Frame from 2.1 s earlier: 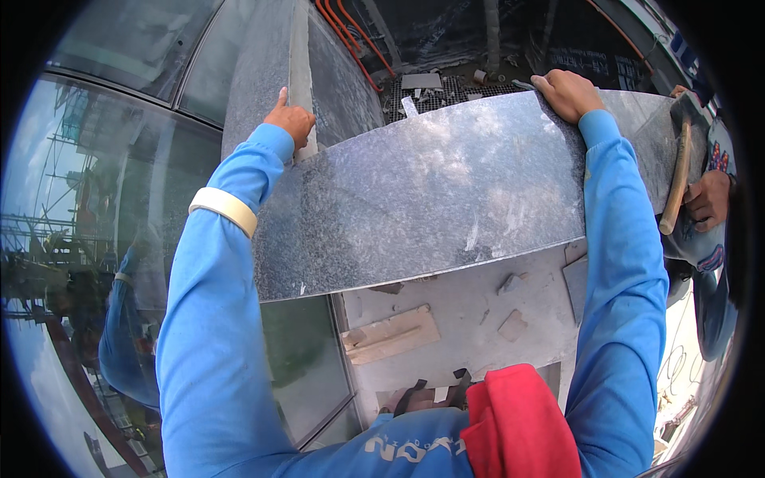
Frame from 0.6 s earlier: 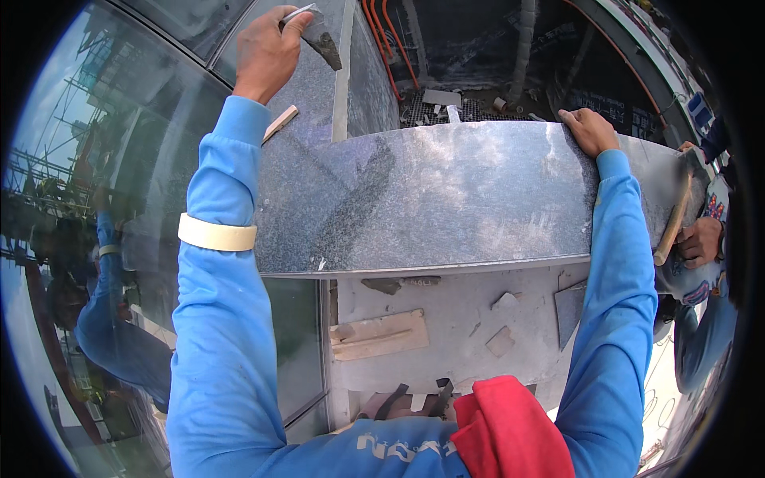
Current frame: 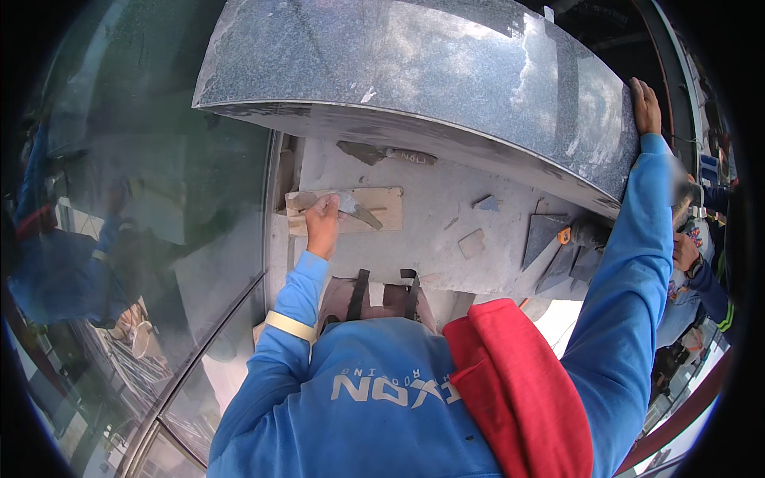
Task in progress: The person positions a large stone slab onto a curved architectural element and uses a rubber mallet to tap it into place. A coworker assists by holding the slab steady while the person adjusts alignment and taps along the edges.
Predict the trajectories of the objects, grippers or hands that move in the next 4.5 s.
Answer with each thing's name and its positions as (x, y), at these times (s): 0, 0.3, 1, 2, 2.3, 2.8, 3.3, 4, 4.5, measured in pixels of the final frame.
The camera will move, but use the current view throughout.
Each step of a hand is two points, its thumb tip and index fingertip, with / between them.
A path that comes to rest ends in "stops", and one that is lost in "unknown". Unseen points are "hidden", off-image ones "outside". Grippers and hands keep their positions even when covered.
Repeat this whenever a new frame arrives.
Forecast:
rubber mallet with wooden handle: (684, 203) (684, 203) (684, 203) (669, 191) (694, 204) outside (223, 90) (258, 165) (428, 274)
large gray granite slab: (454, 66) (463, 74) (499, 56) stops
dark pointed stone shard: (365, 216) (360, 178) stops
small light gray stone shard: (345, 202) hidden hidden hidden hidden (329, 186) stops
left hand: (334, 195)/(339, 195) (330, 176)/(333, 178) (398, 195)/(395, 179) (269, 12)/(255, 14) outside (360, 1)/outside (257, 15)/(238, 2) (234, 21)/(231, 7) (252, 135)/(213, 108)
right hand: (634, 79)/(635, 73) (637, 90)/(639, 84) (435, 328)/(444, 317) (664, 179)/(675, 179) (688, 193)/(686, 191) (529, 55)/outside (381, 147)/(372, 68) (393, 206)/(399, 138) (437, 303)/(452, 282)

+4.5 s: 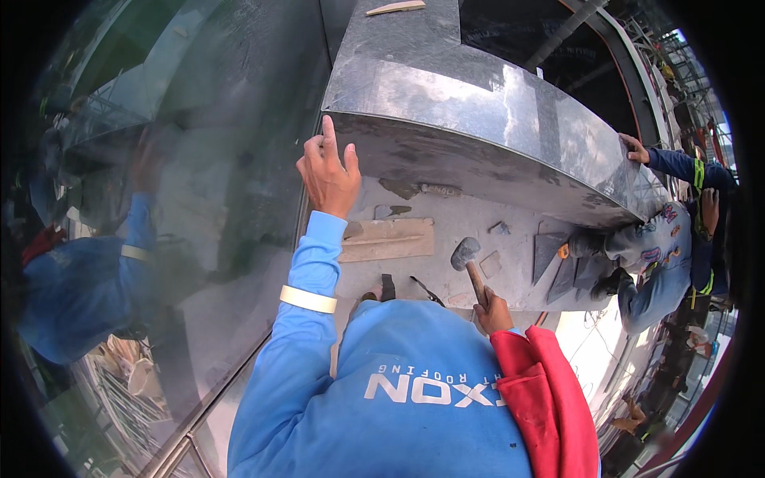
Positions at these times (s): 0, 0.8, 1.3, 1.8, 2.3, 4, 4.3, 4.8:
rubber mallet with wooden handle: (473, 272) (478, 295) (451, 269) (459, 273) stops
large gray granite slab: (490, 102) (490, 102) (490, 102) (490, 102) (498, 108) (488, 128) (476, 126) (474, 120)
left hand: (351, 149)/(330, 119) (332, 132)/(329, 109) (316, 120)/(308, 100) (372, 68)/(356, 49) (352, 65)/(323, 53) (335, 75)/(316, 59) (356, 75)/(335, 58) (367, 76)/(343, 58)
right hand: (476, 308)/(485, 289) (479, 319)/(485, 312) (447, 294)/(451, 286) (477, 297)/(481, 292) (603, 166)/(609, 159) (584, 109)/(580, 113) (539, 66)/(542, 73) (513, 70)/(521, 74)

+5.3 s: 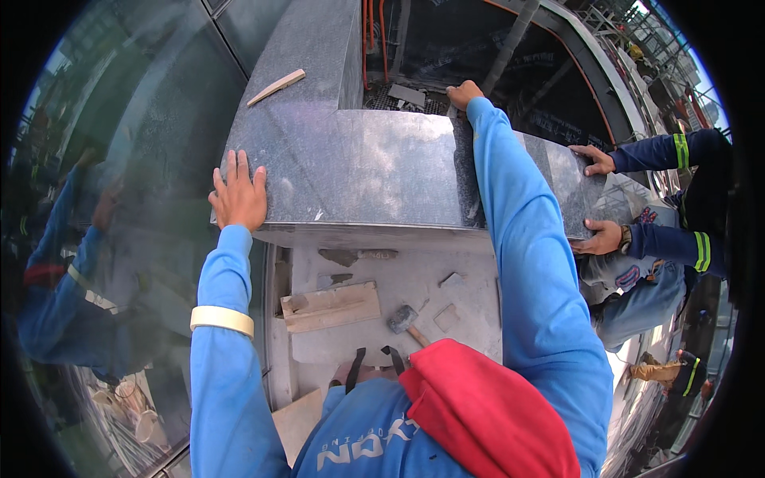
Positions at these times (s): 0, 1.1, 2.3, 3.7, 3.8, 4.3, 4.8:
large gray granite slab: hidden (436, 165) (443, 161) (416, 160) (408, 153) (405, 164) (435, 176)
blue-gray tapered stone shard: (452, 90) (471, 65) (411, 287) stops
right hand: (444, 88)/(455, 96) (466, 67)/(473, 73) (514, 125)/(517, 131) (520, 125)/(525, 125) (499, 126)/(506, 120) (382, 114)/(413, 113) (373, 117)/(406, 112)

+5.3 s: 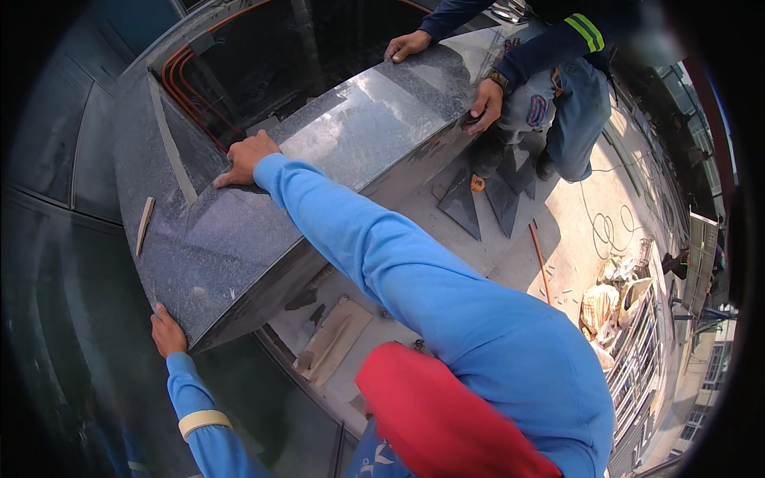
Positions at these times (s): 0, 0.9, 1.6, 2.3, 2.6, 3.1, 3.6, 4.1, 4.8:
rubber mallet with wooden handle: (409, 304) (409, 304) (409, 304) (397, 288) (169, 153) (169, 168) (180, 173) (180, 175) (177, 178)
large gray granite slab: (313, 161) (290, 189) (301, 188) stops
left hand: (158, 302)/(160, 312) (160, 305)/(157, 313) (150, 209)/(136, 205) (164, 214)/(156, 216) stops
right hand: (217, 188)/(237, 162) (220, 182)/(233, 156) (454, 282)/(460, 272) (424, 303)/(428, 293) (190, 179)/(210, 171) (170, 180)/(195, 184) (175, 181)/(199, 187) (175, 182)/(200, 190) (177, 188)/(201, 194)

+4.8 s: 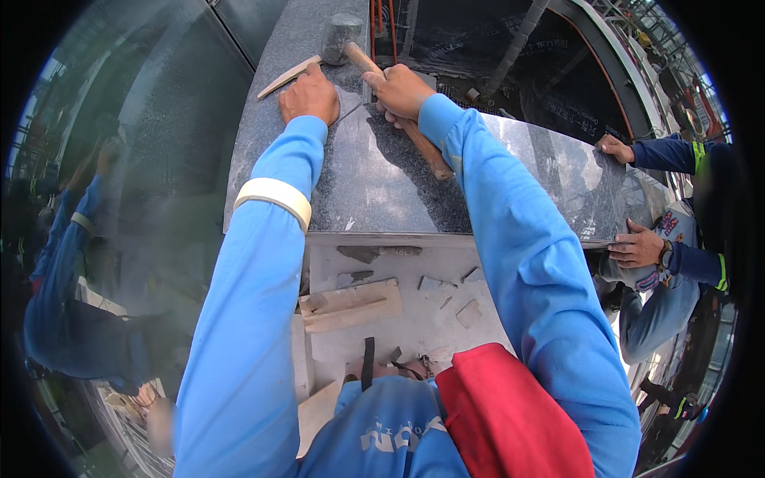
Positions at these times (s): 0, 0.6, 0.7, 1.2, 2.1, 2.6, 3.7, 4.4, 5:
rubber mallet with wooden handle: (365, 65) (364, 64) (363, 65) (343, 71) (308, 56) stops
left hand: (320, 87)/(311, 75) (286, 133)/(242, 133) (286, 133)/(242, 135) (287, 132)/(244, 127) (264, 134)/(248, 120) (261, 194)/(246, 170) (251, 211)/(236, 192) (263, 212)/(252, 192) (264, 214)/(256, 197)
right hand: (363, 74)/(379, 100) (366, 78)/(381, 100) (364, 80)/(379, 103) (332, 87)/(348, 78) (415, 372)/(420, 353) (466, 361)/(472, 361) (471, 354)/(474, 355) (457, 386)/(466, 381) (491, 314)/(504, 297)

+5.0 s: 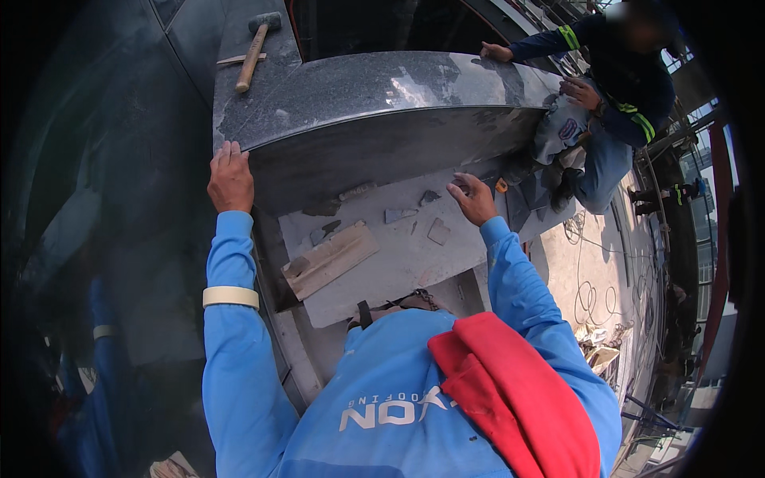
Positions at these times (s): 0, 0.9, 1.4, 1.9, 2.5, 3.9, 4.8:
large gray granite slab: (382, 86) (350, 108) (345, 111) (362, 105) (403, 109) (393, 106) (374, 105)
left hand: (242, 155)/(234, 144) (199, 138)/(192, 160) (207, 132)/(202, 161) (206, 134)/(202, 160) (194, 144)/(184, 168) (201, 138)/(193, 160) (207, 137)/(203, 163)
right hand: (450, 189)/(455, 177) (394, 59)/(407, 54) (395, 60)/(408, 55) (393, 59)/(409, 59) stops

